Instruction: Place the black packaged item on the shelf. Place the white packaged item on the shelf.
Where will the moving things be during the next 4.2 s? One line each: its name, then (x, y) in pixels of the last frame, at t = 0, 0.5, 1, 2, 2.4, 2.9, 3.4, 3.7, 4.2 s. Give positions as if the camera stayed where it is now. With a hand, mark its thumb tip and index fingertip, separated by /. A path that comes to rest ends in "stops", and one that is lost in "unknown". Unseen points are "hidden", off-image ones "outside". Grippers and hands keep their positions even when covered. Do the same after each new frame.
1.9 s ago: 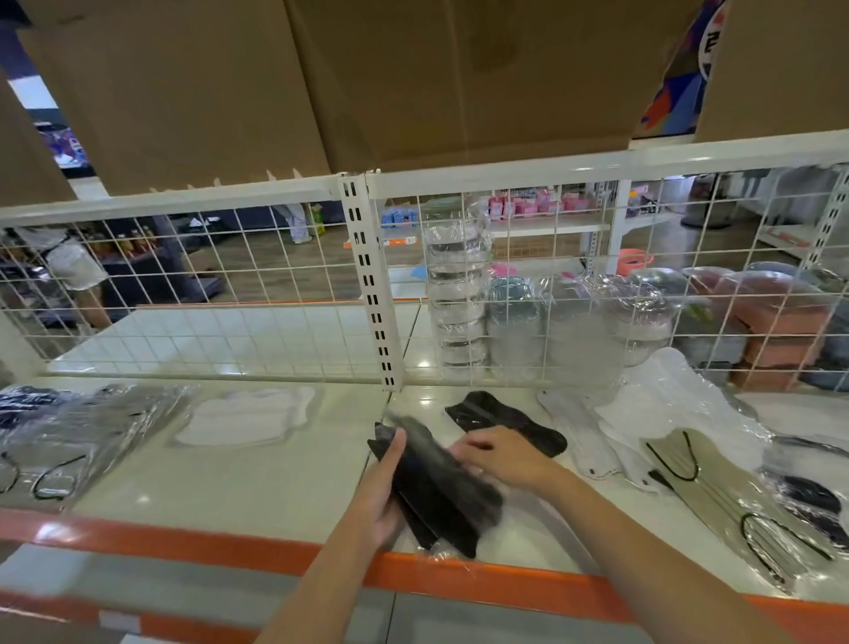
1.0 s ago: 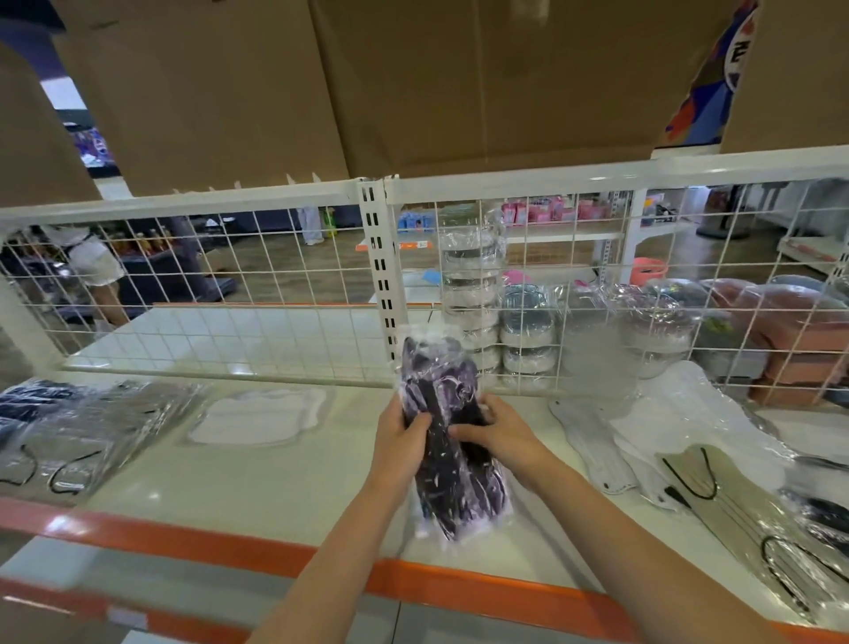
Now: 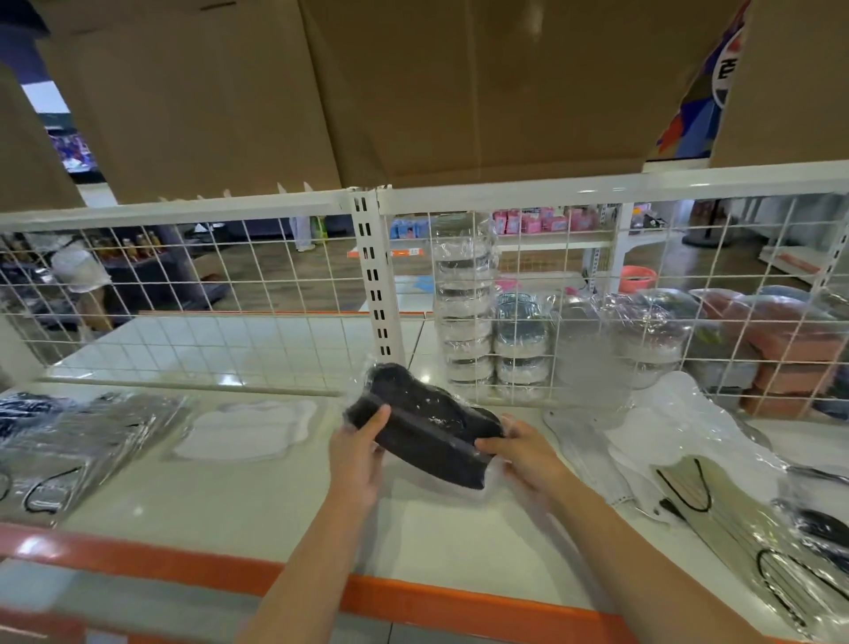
stack of black packaged masks: (427, 425) (443, 440) (398, 453) outside outside outside outside stops
left hand: (390, 414)/(377, 401) (389, 459)/(377, 436) (347, 470)/(338, 453) outside outside outside outside (29, 444)/(41, 438) (332, 430)/(327, 419)
right hand: (477, 449)/(476, 438) (495, 443)/(499, 417) (432, 452)/(438, 429) outside outside outside outside (100, 419)/(92, 405) (397, 431)/(391, 412)

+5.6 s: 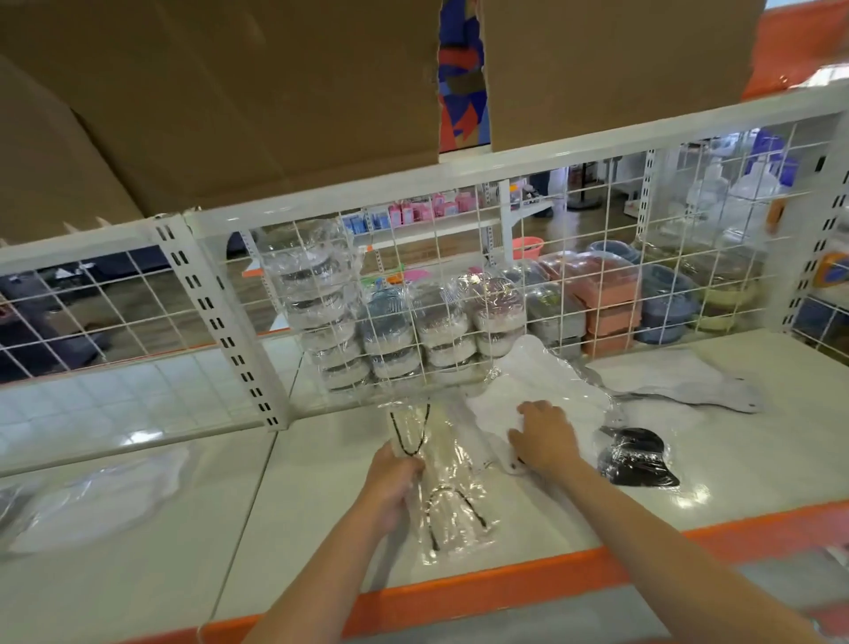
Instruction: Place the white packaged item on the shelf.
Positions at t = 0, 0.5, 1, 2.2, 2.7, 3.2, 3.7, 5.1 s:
stack of white packaged masks: (533, 396) (447, 474) (431, 484) (432, 474) (437, 478) (414, 445) (360, 442) (233, 520)
beige packaged mask with black loops: (438, 478) (396, 511) stops
left hand: (426, 471)/(429, 450) (448, 451)/(458, 455) (411, 445)/(428, 452) (419, 485)/(422, 461) (380, 432)/(428, 440) (409, 433)/(395, 409) (338, 424)/(329, 400) (166, 541)/(136, 509)
right hand: (509, 425)/(518, 410) (463, 450)/(461, 457) (509, 433)/(516, 450) (524, 446)/(531, 431) (471, 456)/(453, 467) (422, 445)/(424, 411) (421, 466)/(423, 451) (280, 506)/(277, 496)

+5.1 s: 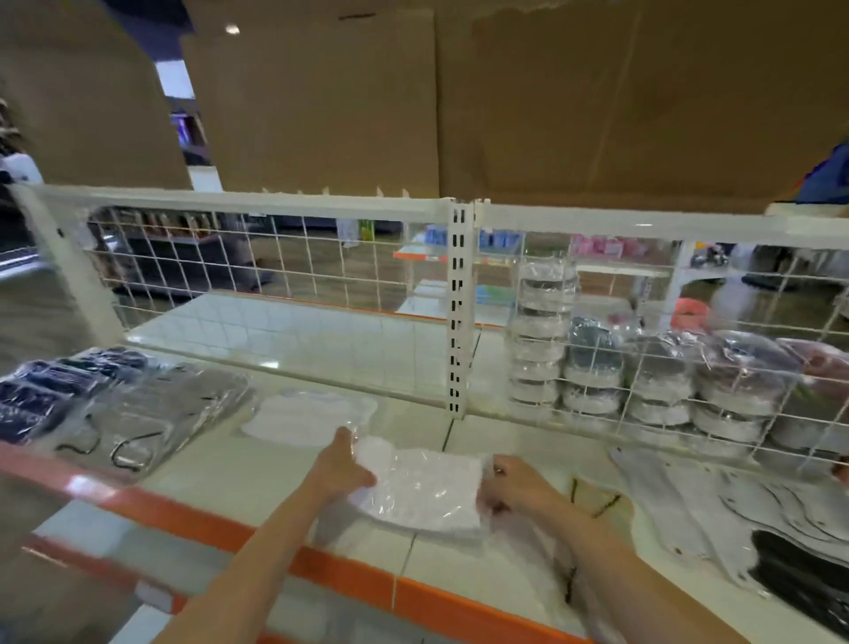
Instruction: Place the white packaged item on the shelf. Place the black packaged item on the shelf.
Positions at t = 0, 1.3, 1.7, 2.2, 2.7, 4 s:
stack of white packaged masks: (418, 487) (317, 424) stops
beige packaged mask with black loops: (597, 518) (597, 518) (601, 559) (589, 501) (583, 490) (608, 524)
black packaged masks: hidden hidden hidden outside (684, 473) (636, 506)
left hand: (377, 482)/(353, 442) (430, 446)/(427, 448) (560, 505)/(545, 508) (567, 487)/(574, 490) (550, 463)/(555, 468) (615, 515)/(589, 490)
right hand: (482, 499)/(485, 489) (488, 469)/(495, 453) (589, 522)/(623, 507) (661, 524)/(686, 511) (709, 501)/(707, 509) (768, 522)/(766, 522)

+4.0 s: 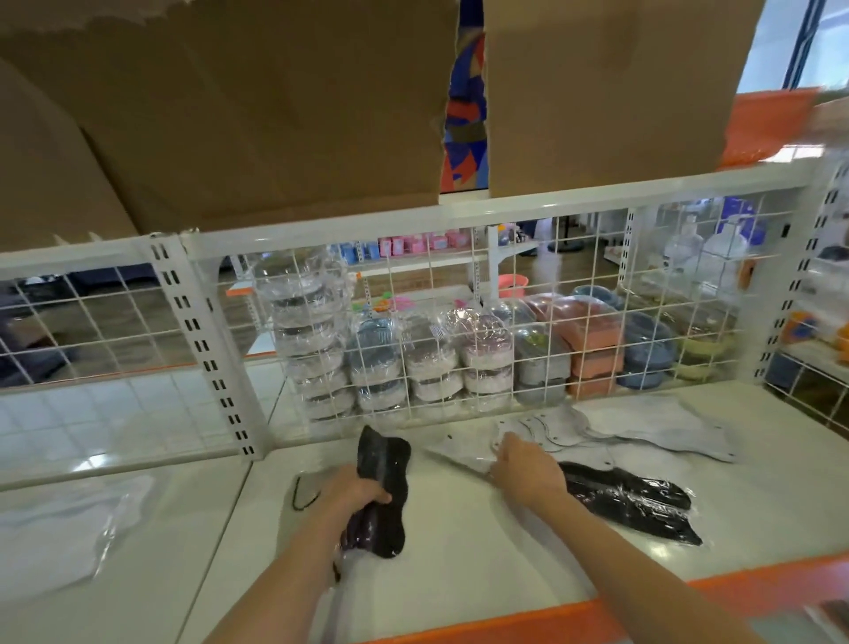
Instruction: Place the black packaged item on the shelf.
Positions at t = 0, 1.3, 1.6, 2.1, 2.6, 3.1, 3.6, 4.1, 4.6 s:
black packaged masks: (381, 491) (439, 499) stops
grey packaged mask: (657, 425) (657, 425) (657, 425) (657, 425) (564, 486) (559, 527) (559, 527) (535, 554) (436, 557)
black packaged masks: (634, 501) (634, 501) (634, 501) (634, 501) (526, 370) (485, 461) (488, 475) stops
black packaged mask: hidden hidden hidden hidden hidden (557, 437) (562, 443) (560, 446) (527, 442)
left hand: (394, 501)/(376, 486) (360, 500)/(328, 473) (377, 494)/(357, 462) (376, 494)/(355, 469) (378, 493)/(366, 465) (385, 475)/(375, 472) (459, 480)/(480, 496) (578, 531)/(522, 446) (503, 529)/(486, 481)
right hand: (501, 457)/(501, 457) (549, 459)/(556, 429) (533, 464)/(556, 433) (558, 447)/(562, 432) (527, 385)/(524, 389) (603, 442)/(620, 440) (606, 419)/(585, 436) (576, 499)/(573, 489) (521, 498)/(489, 486)

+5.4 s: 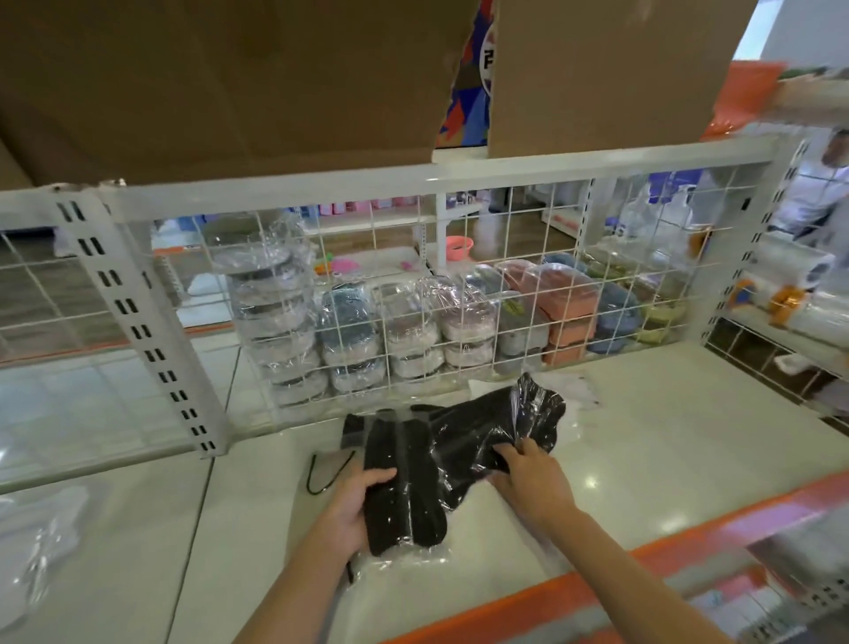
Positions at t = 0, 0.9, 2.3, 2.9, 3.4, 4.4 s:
black packaged masks: (403, 483) (415, 487) (461, 552) (420, 508) (252, 642) outside
black packaged mask: (501, 425) (492, 422) (471, 444) stops
left hand: (403, 479)/(414, 473) (386, 474)/(390, 459) (385, 474)/(382, 480) (331, 477)/(318, 464) outside/(111, 622) outside
right hand: (488, 465)/(495, 438) (461, 458)/(468, 430) (445, 533)/(430, 548) (385, 513)/(386, 488) (296, 521)/(294, 507) (64, 569)/(92, 554)

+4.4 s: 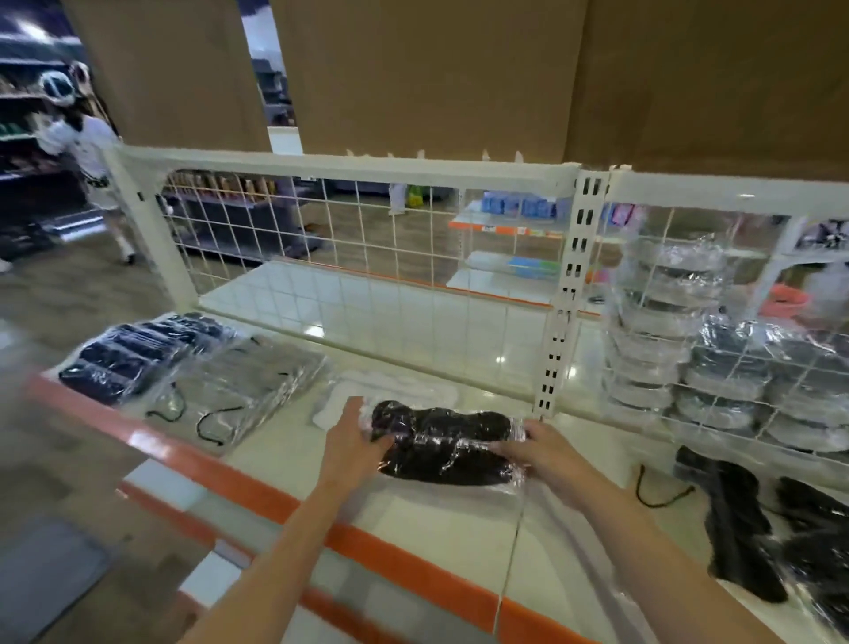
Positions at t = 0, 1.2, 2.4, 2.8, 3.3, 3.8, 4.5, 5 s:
black packaged masks: (442, 445) (96, 364) hidden hidden hidden hidden hidden hidden
black packaged masks: (730, 520) (730, 520) (730, 520) (730, 520) (730, 520) (741, 532) (788, 528) (692, 480)
black packaged mask: (820, 571) (820, 571) (820, 571) (820, 571) (820, 571) outside outside outside
small black packaged mask: (809, 505) (809, 505) (809, 505) (809, 505) (809, 505) (809, 505) (809, 505) (845, 482)
left hand: (393, 432)/(369, 405) (98, 375)/(92, 363) (462, 512)/(466, 487) (604, 535)/(609, 511) (662, 530)/(663, 498) (759, 531)/(685, 471) (787, 524)/(768, 519) (684, 467)/(678, 467)
right hand: (484, 445)/(493, 444) (140, 371)/(130, 375) (548, 549)/(548, 513) (713, 639)/(710, 609) (820, 633)/(824, 601) outside outside outside

